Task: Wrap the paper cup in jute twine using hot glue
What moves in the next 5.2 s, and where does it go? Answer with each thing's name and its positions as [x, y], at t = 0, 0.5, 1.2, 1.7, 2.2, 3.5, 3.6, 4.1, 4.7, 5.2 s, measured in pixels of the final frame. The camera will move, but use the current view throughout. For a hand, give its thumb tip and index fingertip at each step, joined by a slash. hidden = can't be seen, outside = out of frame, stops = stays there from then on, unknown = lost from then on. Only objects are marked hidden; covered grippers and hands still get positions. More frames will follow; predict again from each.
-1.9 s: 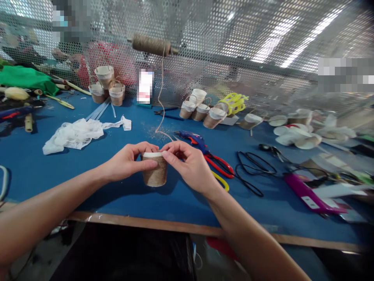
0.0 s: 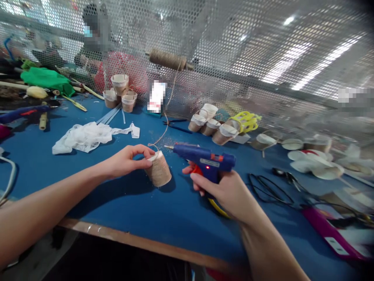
blue hot glue gun: [205, 160] [198, 172] [198, 174] [202, 173] [201, 173] [204, 170] [206, 170] [205, 166] stops
right hand: [190, 172]/[188, 170] [183, 182]/[189, 186] [184, 183]/[190, 190] [185, 181]/[194, 191] [185, 180]/[193, 189] [187, 179]/[190, 184] [188, 179]/[193, 186] [191, 175]/[204, 192] [190, 177]/[199, 189] [190, 175]/[200, 187]

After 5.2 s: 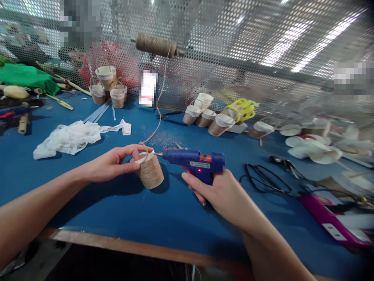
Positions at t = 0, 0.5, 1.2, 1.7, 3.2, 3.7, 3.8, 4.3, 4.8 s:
twine-wrapped paper cup: [151, 170] [150, 170] [151, 170] [150, 171] [149, 188] [151, 189] [152, 190] [154, 196] [154, 200]
blue hot glue gun: [197, 162] [190, 170] [197, 164] [193, 157] [192, 150] stops
jute twine strand: [158, 108] [158, 108] [158, 108] [158, 108] [158, 108] [166, 110] [164, 111] [165, 111] [168, 110]
left hand: [141, 162]/[135, 167] [141, 162]/[135, 167] [140, 163]/[135, 167] [141, 163]/[135, 168] [144, 176]/[139, 178] [144, 173]/[136, 177] [144, 175]/[135, 178] [140, 179]/[135, 184] [137, 179]/[136, 182]
right hand: [182, 172]/[193, 184] [175, 181]/[176, 182] [182, 175]/[184, 176] [181, 168]/[187, 179] [150, 157]/[153, 161] [166, 160]/[172, 168] [167, 161]/[172, 170] [167, 165]/[173, 171] [170, 170]/[177, 173]

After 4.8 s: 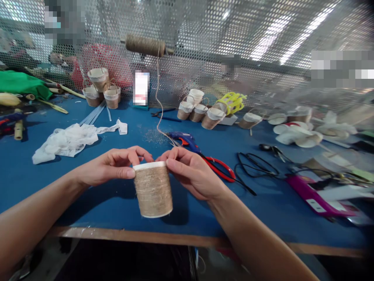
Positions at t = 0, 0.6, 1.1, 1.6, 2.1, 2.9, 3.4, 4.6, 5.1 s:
twine-wrapped paper cup: [153, 190] [153, 183] [150, 182] [152, 181] [152, 183] [151, 181] [150, 180] [152, 171] [152, 170]
blue hot glue gun: [186, 140] [186, 140] [186, 140] [186, 140] [186, 140] [183, 139] [195, 131] [199, 159] [195, 162]
left hand: [136, 172]/[136, 175] [142, 176]/[141, 171] [153, 176]/[144, 178] [154, 177]/[146, 177] [152, 175]/[145, 177] [149, 175]/[140, 177] [146, 173]/[140, 175] [146, 163]/[139, 166] [146, 162]/[139, 165]
right hand: [166, 161]/[173, 164] [163, 164]/[172, 165] [158, 165]/[164, 168] [158, 164]/[166, 168] [156, 171]/[162, 175] [185, 138]/[186, 138] [192, 140]/[194, 136] [183, 170]/[191, 178] [180, 173]/[195, 184]

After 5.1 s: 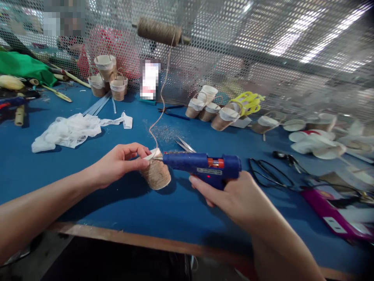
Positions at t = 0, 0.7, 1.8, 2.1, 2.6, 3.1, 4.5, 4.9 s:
blue hot glue gun: [207, 167] [211, 164] [208, 159] [211, 160] [208, 158] [209, 160] [208, 166] [207, 158]
right hand: [188, 177]/[205, 192] [192, 173]/[211, 190] [194, 170]/[216, 192] [194, 172]/[218, 194] [194, 170]/[220, 196] [193, 172]/[217, 195] [190, 176]/[206, 194] [193, 168]/[216, 192]

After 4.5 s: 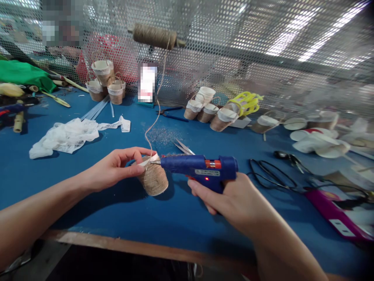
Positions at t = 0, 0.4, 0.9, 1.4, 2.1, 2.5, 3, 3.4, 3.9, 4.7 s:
twine-wrapped paper cup: [154, 176] [154, 176] [154, 176] [154, 176] [153, 176] [153, 176] [151, 175] [146, 179] [143, 182] [146, 203]
blue hot glue gun: [205, 169] [203, 161] [206, 161] [205, 169] [206, 162] [198, 157] [194, 134] [195, 137] [195, 145] [195, 145]
jute twine strand: [159, 106] [159, 106] [159, 106] [159, 106] [159, 106] [159, 106] [159, 106] [159, 106] [163, 103] [168, 109]
left hand: [147, 166]/[138, 171] [146, 166]/[138, 170] [146, 167]/[139, 171] [146, 166]/[137, 171] [146, 166]/[138, 170] [145, 167]/[138, 171] [143, 168]/[135, 170] [142, 169]/[134, 172] [140, 169]/[131, 170] [136, 186]/[131, 189]
right hand: [187, 180]/[204, 198] [190, 171]/[214, 195] [192, 174]/[216, 197] [187, 180]/[206, 200] [191, 175]/[215, 198] [188, 170]/[199, 187] [193, 137]/[195, 140] [158, 130]/[149, 131] [163, 161]/[167, 168] [164, 178]/[156, 176]

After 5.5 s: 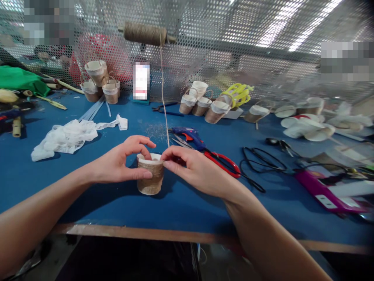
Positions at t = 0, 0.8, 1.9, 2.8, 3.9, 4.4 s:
twine-wrapped paper cup: [150, 175] [148, 175] [143, 153] [149, 150] stops
blue hot glue gun: [191, 137] [191, 137] [191, 137] [191, 132] [201, 122] [190, 130]
translucent glue stick: hidden hidden hidden hidden [117, 113] [129, 140]
jute twine strand: [165, 108] [165, 103] [156, 89] [162, 88] stops
left hand: [150, 174]/[148, 163] [152, 169]/[147, 170] [140, 170]/[145, 148] [118, 110]/[119, 106] [118, 117]/[111, 112] [132, 141]/[135, 140]
right hand: [165, 162]/[160, 164] [163, 162]/[160, 165] [155, 156]/[152, 159] [191, 134]/[187, 130] [211, 119]/[194, 132] [198, 128]/[184, 139]

